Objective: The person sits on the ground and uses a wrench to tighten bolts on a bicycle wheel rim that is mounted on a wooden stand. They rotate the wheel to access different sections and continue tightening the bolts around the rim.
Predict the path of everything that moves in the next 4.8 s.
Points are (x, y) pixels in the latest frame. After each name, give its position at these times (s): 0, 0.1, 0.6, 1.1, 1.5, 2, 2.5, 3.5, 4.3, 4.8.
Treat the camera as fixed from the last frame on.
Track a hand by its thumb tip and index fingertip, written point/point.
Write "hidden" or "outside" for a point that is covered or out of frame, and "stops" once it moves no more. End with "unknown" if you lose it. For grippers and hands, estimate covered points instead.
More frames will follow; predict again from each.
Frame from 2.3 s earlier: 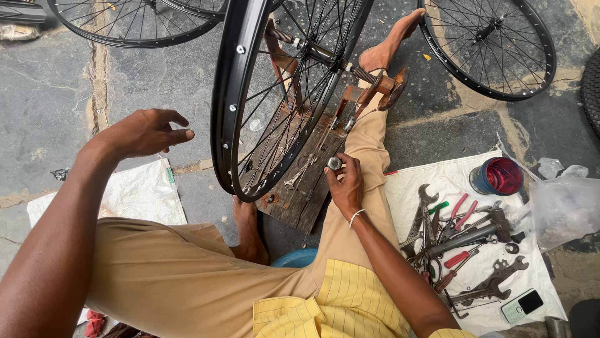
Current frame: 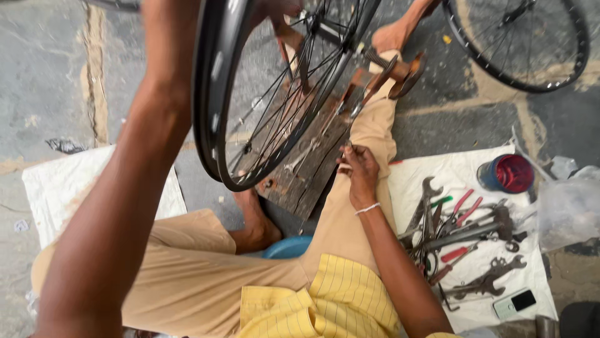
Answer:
black spoked bicycle wheel: (305, 42) (292, 47) (285, 63) (271, 77) (307, 56) (315, 56) (322, 56) (312, 60) (314, 55) (318, 47)
small round metal spoke wrench: (345, 149) (344, 147) (340, 148) (330, 152) (407, 120) (422, 57) (420, 50) (418, 45) (414, 46) (422, 38)
left hand: outside (205, 56)/(246, 56) (190, 122)/(208, 127) (204, 136)/(214, 138) (212, 77)/(220, 91) unknown
right hand: (349, 151)/(347, 151) (348, 150)/(346, 148) (335, 153)/(339, 152) (325, 160)/(331, 152) (400, 125)/(412, 118) (416, 61)/(425, 62) (417, 47)/(422, 62) (420, 44)/(417, 58) (416, 46)/(415, 58) (422, 44)/(420, 57)

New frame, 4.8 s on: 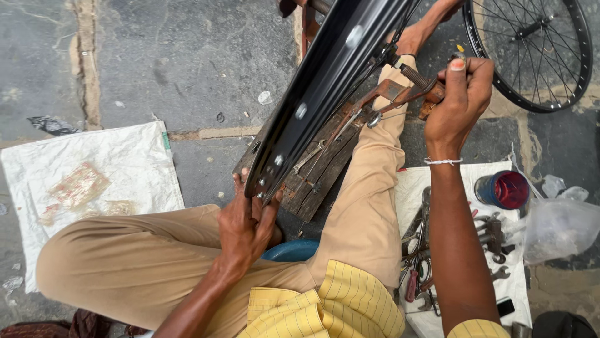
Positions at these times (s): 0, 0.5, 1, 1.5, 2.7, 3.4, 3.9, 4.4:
black spoked bicycle wheel: (337, 52) (303, 164) (339, 48) (328, 48) (304, 50) (312, 79) (316, 115) (288, 98)
small round metal spoke wrench: (457, 58) (497, 57) (336, 172) (321, 167) (320, 158) (318, 159) (319, 164) (318, 165)
left hand: (276, 200)/(250, 181) (345, 71)/(346, 40) (230, 187)/(224, 176) (241, 177)/(241, 173) (273, 197)/(257, 172) (271, 194)/(258, 188) (289, 166)/(275, 157) (281, 202)/(268, 189)
right hand: (457, 65)/(451, 77) (486, 64)/(496, 61) (332, 174)/(334, 173) (307, 162)/(324, 176) (305, 155)/(325, 175) (305, 154)/(324, 175) (305, 159)/(324, 181) (304, 161)/(323, 181)

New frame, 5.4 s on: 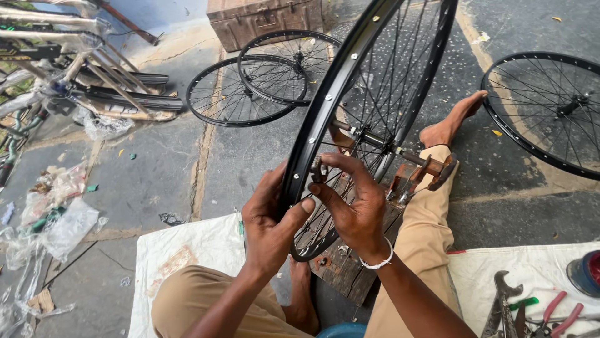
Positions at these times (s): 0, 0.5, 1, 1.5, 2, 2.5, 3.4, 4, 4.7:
black spoked bicycle wheel: (367, 127) (367, 123) (375, 119) (372, 120) (371, 123) (378, 118) (369, 120) stops
left hand: (311, 201)/(293, 158) (320, 204)/(305, 176) (336, 207)/(327, 167) (332, 202)/(313, 160) (331, 199)/(317, 173) (339, 204)/(326, 157) (332, 191)/(317, 161) (337, 201)/(327, 154) (333, 198)/(324, 160)
right hand: (311, 187)/(322, 158) (319, 190)/(309, 163) (329, 184)/(338, 166) (311, 189)/(329, 172) (330, 181)/(326, 160) (332, 192)/(347, 169) (340, 177)/(320, 136) (329, 179)/(340, 161) (330, 181)/(338, 157)

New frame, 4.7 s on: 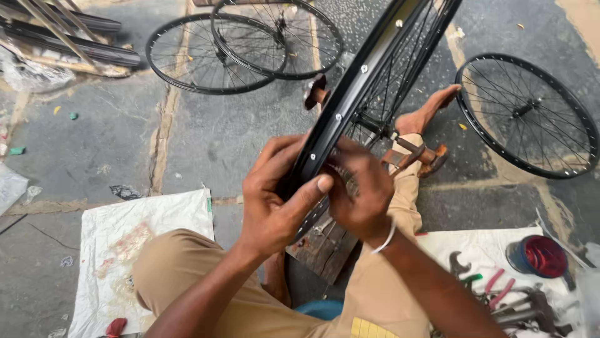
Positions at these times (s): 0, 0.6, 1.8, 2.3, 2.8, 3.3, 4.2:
left hand: (323, 187)/(315, 147) (330, 198)/(317, 147) (324, 187)/(304, 145) (321, 184)/(308, 159) (322, 191)/(310, 159) (319, 190)/(298, 147) (332, 195)/(326, 152)
right hand: (320, 169)/(331, 144) (318, 184)/(335, 161) (312, 177)/(334, 152) (322, 168)/(325, 150) (318, 179)/(336, 155) (323, 181)/(315, 144) (326, 194)/(336, 174)

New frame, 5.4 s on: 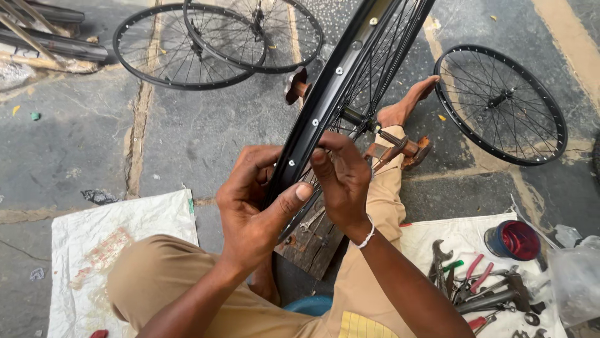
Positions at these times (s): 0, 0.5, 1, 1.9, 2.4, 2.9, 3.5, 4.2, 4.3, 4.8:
black spoked bicycle wheel: (354, 108) (349, 111) (342, 117) (340, 121) (316, 124) (307, 132) (301, 141) (298, 147) (298, 147) (306, 147)
small round metal spoke wrench: hidden (420, 106) (417, 107) (410, 109) (409, 108) (338, 222) (323, 208) stops
left hand: (308, 188)/(294, 154) (281, 226)/(267, 213) (274, 246)/(263, 230) (325, 116)/(304, 119) (257, 234)/(253, 229) (265, 238)/(268, 239) (275, 242)/(277, 243) (287, 235)/(276, 225) (286, 234)/(275, 225) (276, 162)/(254, 156)
right hand: (319, 157)/(319, 148) (413, 106)/(421, 114) (412, 108)/(419, 115) (402, 110)/(412, 117) (408, 109)/(416, 113) (332, 219)/(334, 225) (308, 205)/(328, 226) (310, 208)/(327, 229) stops

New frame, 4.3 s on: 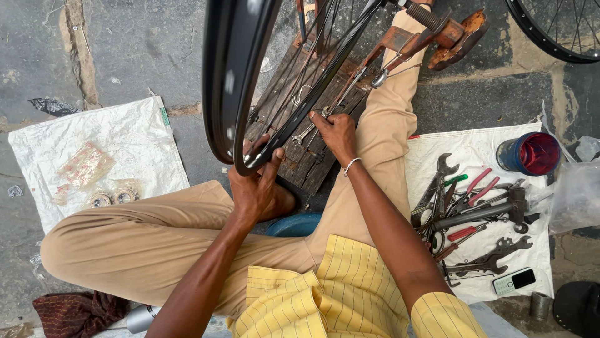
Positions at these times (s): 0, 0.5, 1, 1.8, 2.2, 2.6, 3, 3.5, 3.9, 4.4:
black spoked bicycle wheel: (295, 33) (299, 44) (284, 38) outside outside outside outside outside outside outside
small round metal spoke wrench: (327, 115) (327, 119) (325, 117) (268, 140) (284, 131) (313, 116) (357, 93) (323, 107) (322, 109) (316, 137)
left hand: (280, 153)/(267, 141) (248, 73)/(207, 61) (271, 160)/(258, 144) (259, 172)/(222, 129) (284, 162)/(239, 92) (296, 177)/(260, 48) (285, 197)/(190, 49) (302, 162)/(257, 93) (299, 160)/(246, 66) (293, 173)/(255, 85)
right hand: (311, 115)/(330, 139) (312, 117)/(332, 141) (309, 117)/(330, 141) (279, 149)/(279, 128) (287, 138)/(261, 63) (258, 150)/(302, 76) (345, 107)/(382, 63) (308, 126)/(269, 57) (268, 111)/(312, 67) (289, 138)/(295, 105)

